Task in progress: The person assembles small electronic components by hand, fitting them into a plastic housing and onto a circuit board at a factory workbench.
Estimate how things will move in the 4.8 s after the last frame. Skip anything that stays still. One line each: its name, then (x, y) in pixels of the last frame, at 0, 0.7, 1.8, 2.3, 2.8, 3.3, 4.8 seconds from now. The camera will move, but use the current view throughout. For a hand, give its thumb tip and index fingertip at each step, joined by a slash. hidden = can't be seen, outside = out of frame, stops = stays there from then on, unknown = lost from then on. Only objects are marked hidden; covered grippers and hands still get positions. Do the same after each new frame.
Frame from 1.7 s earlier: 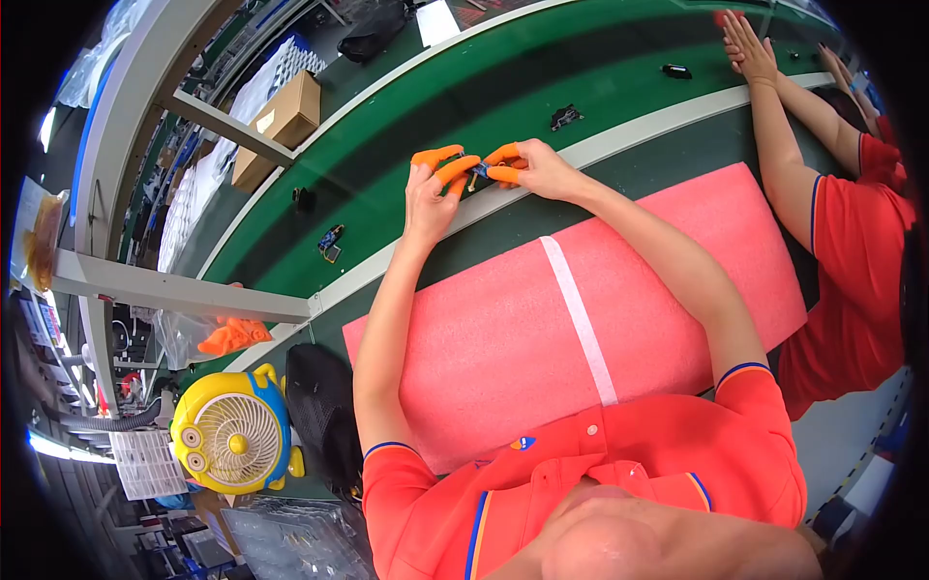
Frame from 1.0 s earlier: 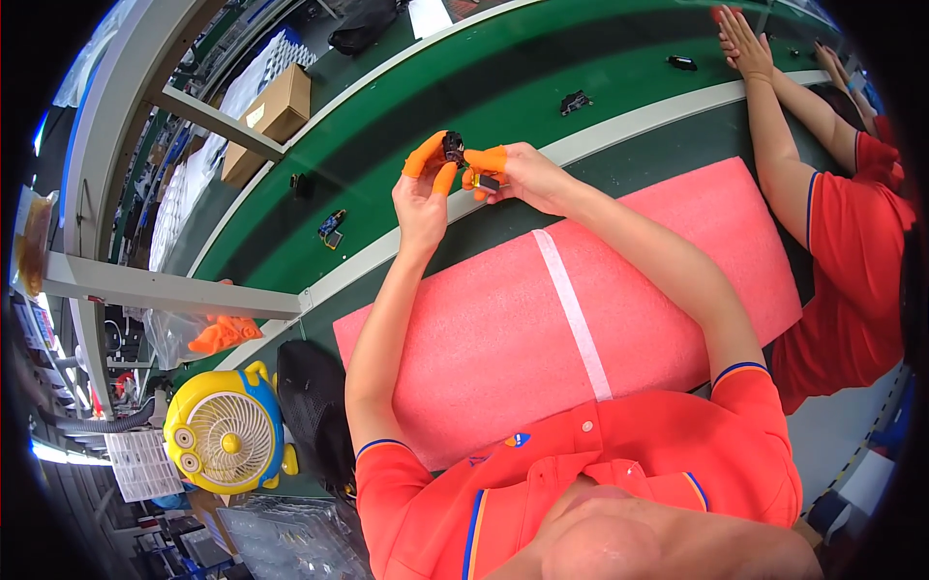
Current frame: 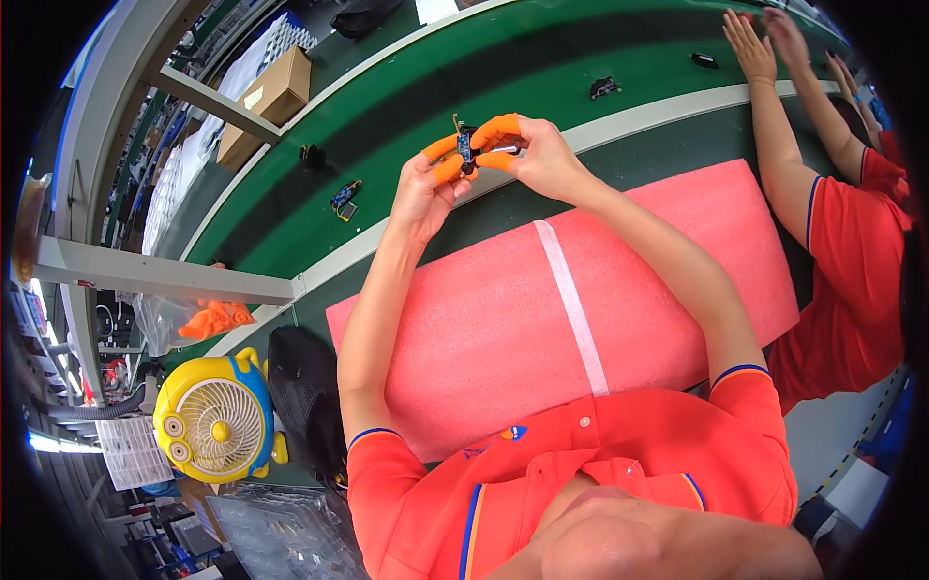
black housing with blue circuit board: (466, 148) (459, 157) (462, 165) (459, 170) (469, 155) (475, 152) (600, 88)
black housing with blue circuit board: (345, 196) (345, 196) (345, 196) (345, 196) (345, 196) (345, 196) (463, 137)
left hand: (457, 156)/(465, 137) (468, 173)/(464, 147) (484, 176)/(481, 141) (485, 171)/(473, 145) (473, 171)/(475, 128) (478, 173)/(478, 130) (464, 157)/(456, 128)
right hand: (486, 157)/(479, 144) (487, 167)/(483, 154) (505, 178)/(489, 168) (495, 180)/(480, 148) (491, 160)/(484, 132) (489, 157)/(485, 134) (483, 156)/(480, 155)

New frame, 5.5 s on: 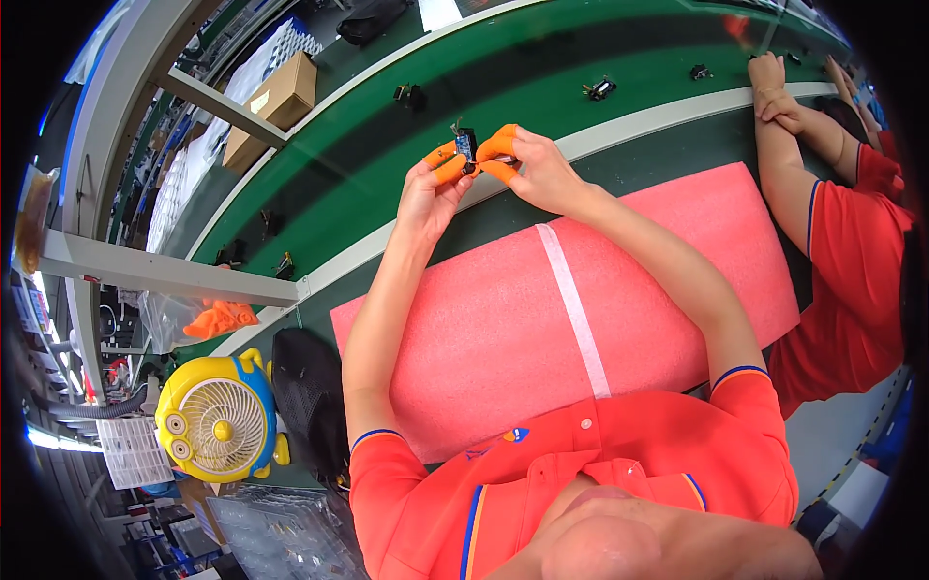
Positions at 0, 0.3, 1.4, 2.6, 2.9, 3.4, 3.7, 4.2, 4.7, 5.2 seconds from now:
black housing with blue circuit board: (464, 145) (476, 149) (465, 161) (475, 164) (469, 163) (524, 104) (620, 77) stops
black housing with blue circuit board: (283, 267) (283, 267) (283, 267) (283, 267) (283, 267) (351, 211) (372, 196) (476, 161) (473, 148) (465, 143)
left hand: (454, 156)/(459, 142) (469, 160)/(470, 142) (481, 173)/(473, 147) (486, 173)/(470, 120) (477, 181)/(470, 131) (343, 212)/(345, 191) (363, 200)/(371, 183) (461, 164)/(458, 139) (466, 164)/(466, 139) (464, 159)/(455, 126)
right hand: (491, 164)/(486, 154) (496, 158)/(492, 147) (510, 177)/(501, 167) (495, 170)/(487, 142) (488, 166)/(486, 143) (537, 110)/(540, 86) (502, 144)/(495, 118) (495, 166)/(494, 152) (481, 176)/(489, 166) (477, 167)/(472, 173)

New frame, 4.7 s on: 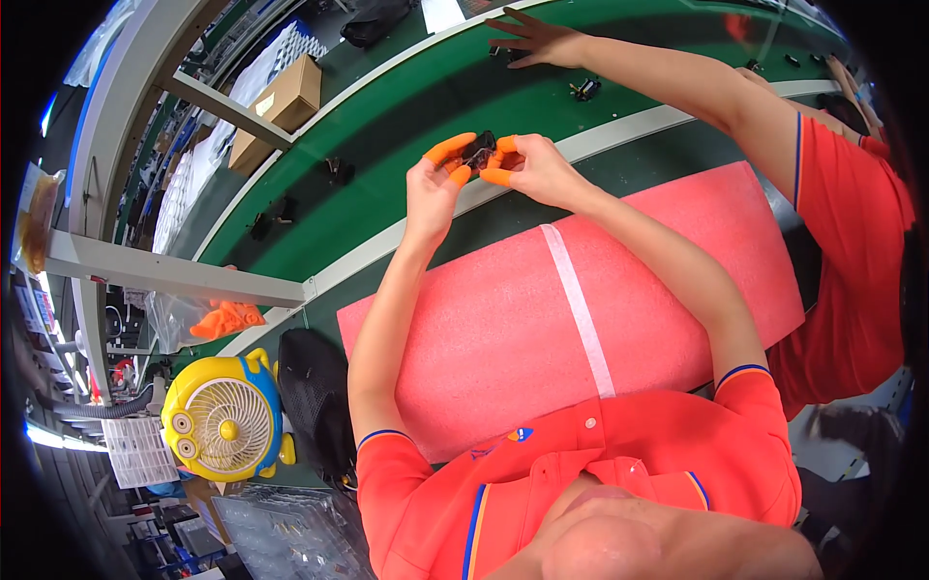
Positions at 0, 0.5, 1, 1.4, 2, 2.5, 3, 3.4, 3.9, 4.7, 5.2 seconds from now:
black housing with blue circuit board: (479, 149) (472, 144) (463, 152) (459, 156) (471, 154) (458, 158) (464, 162) (460, 162) (461, 161) (462, 173) (463, 182)
left hand: (471, 166)/(471, 141) (470, 161)/(461, 128) (464, 163)/(464, 139) (454, 159)/(459, 141) (481, 169)/(480, 145) (467, 169)/(458, 137) (478, 172)/(477, 137) (477, 174)/(475, 139) (477, 174)/(473, 138) (490, 180)/(489, 148) (491, 174)/(471, 141)
right hand: (486, 178)/(494, 168) (483, 169)/(478, 174) (489, 161)/(485, 153) (493, 167)/(488, 157) (494, 165)/(496, 146) (503, 167)/(496, 152) (514, 175)/(505, 167) (516, 173)/(504, 164) (519, 173)/(504, 165) (514, 174)/(490, 166) (498, 189)/(481, 159)

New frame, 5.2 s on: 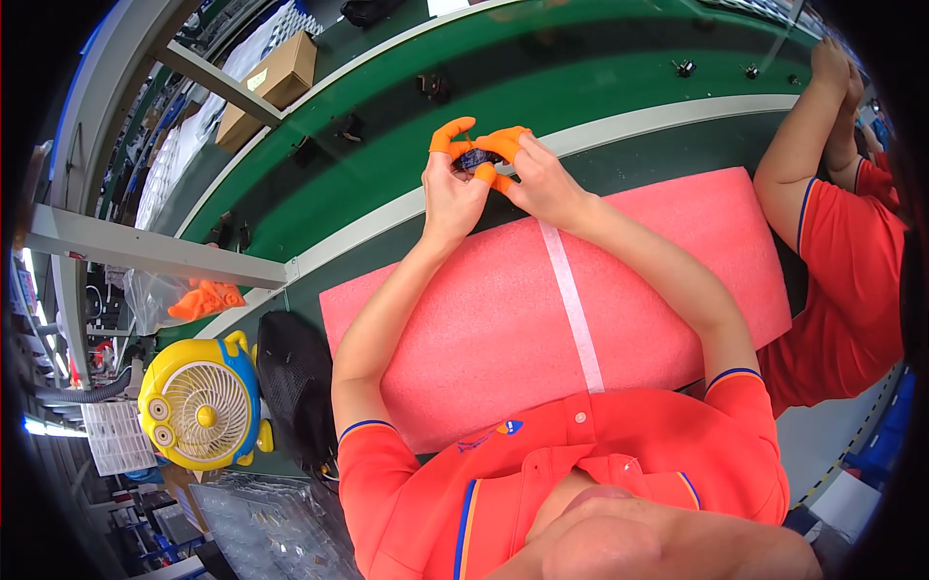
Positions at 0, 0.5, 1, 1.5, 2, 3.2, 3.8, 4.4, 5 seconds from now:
black housing with blue circuit board: (476, 158) (496, 144) (500, 140) (520, 104) (633, 80) stops
black housing with blue circuit board: (348, 128) (348, 128) (348, 128) (348, 128) (392, 98) (481, 134) (486, 137) (477, 148) (477, 151)
left hand: (491, 159)/(473, 123) (483, 163)/(487, 118) (480, 162)/(486, 117) (457, 144)/(453, 113) (397, 104)/(393, 93) (460, 145)/(467, 129) (485, 160)/(484, 128) (480, 162)/(478, 134) (493, 164)/(482, 139)
right hand: (496, 174)/(483, 142) (507, 148)/(499, 123) (502, 147)/(499, 122) (519, 116)/(521, 90) (514, 128)/(511, 102) (500, 150)/(492, 140) (501, 149)/(498, 140) (510, 176)/(507, 168) (509, 150)/(495, 117)

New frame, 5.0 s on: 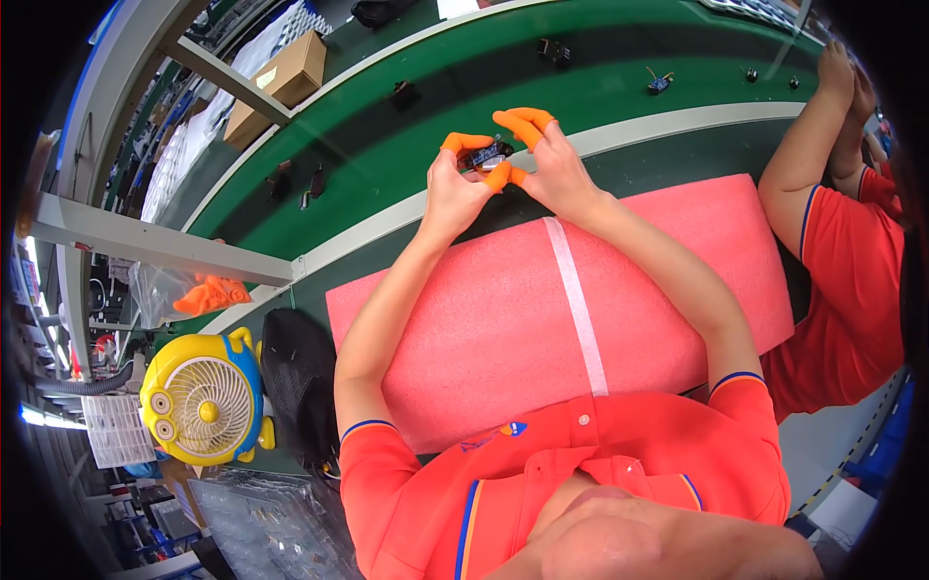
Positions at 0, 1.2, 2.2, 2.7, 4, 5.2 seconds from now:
black housing with blue circuit board: (486, 154) (642, 84) stops
black housing with blue circuit board: (404, 94) (404, 94) (489, 129) (481, 134) (483, 145) (473, 155)
left hand: (501, 168)/(490, 143) (425, 110)/(419, 88) (477, 159)/(477, 137) (480, 157)/(475, 130) (478, 155)/(478, 130) (484, 169)/(477, 143)
right hand: (517, 154)/(504, 121) (536, 111)/(541, 86) (507, 156)/(497, 143) (490, 164)/(495, 157) (504, 157)/(499, 152) (513, 179)/(499, 165)

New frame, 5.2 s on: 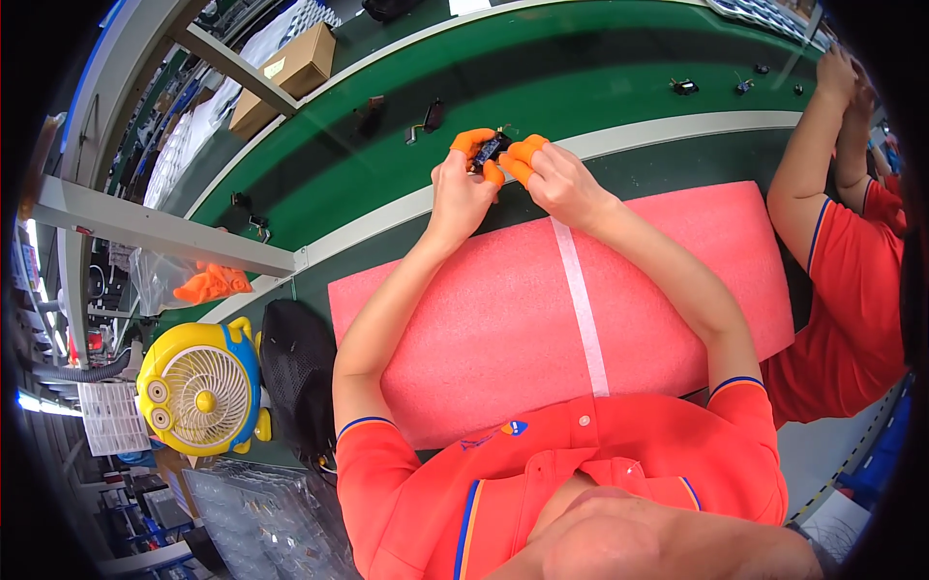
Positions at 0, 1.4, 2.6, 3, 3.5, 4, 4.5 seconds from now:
black housing with blue circuit board: (489, 149) (505, 145) (642, 81) stops
black housing with blue circuit board: (433, 115) (433, 115) (501, 134) (481, 127) (478, 125) (488, 134) (483, 143)
left hand: (494, 166)/(488, 139) (493, 172)/(490, 120) (494, 153)/(491, 123) (478, 148)/(476, 114) (476, 142)/(473, 114) (472, 145)/(479, 125) (485, 159)/(479, 135)
right hand: (523, 177)/(510, 162) (505, 157)/(504, 133) (505, 159)/(512, 142) (499, 156)/(497, 164) (504, 150)/(499, 139) (511, 155)/(505, 145) (514, 163)/(507, 146)

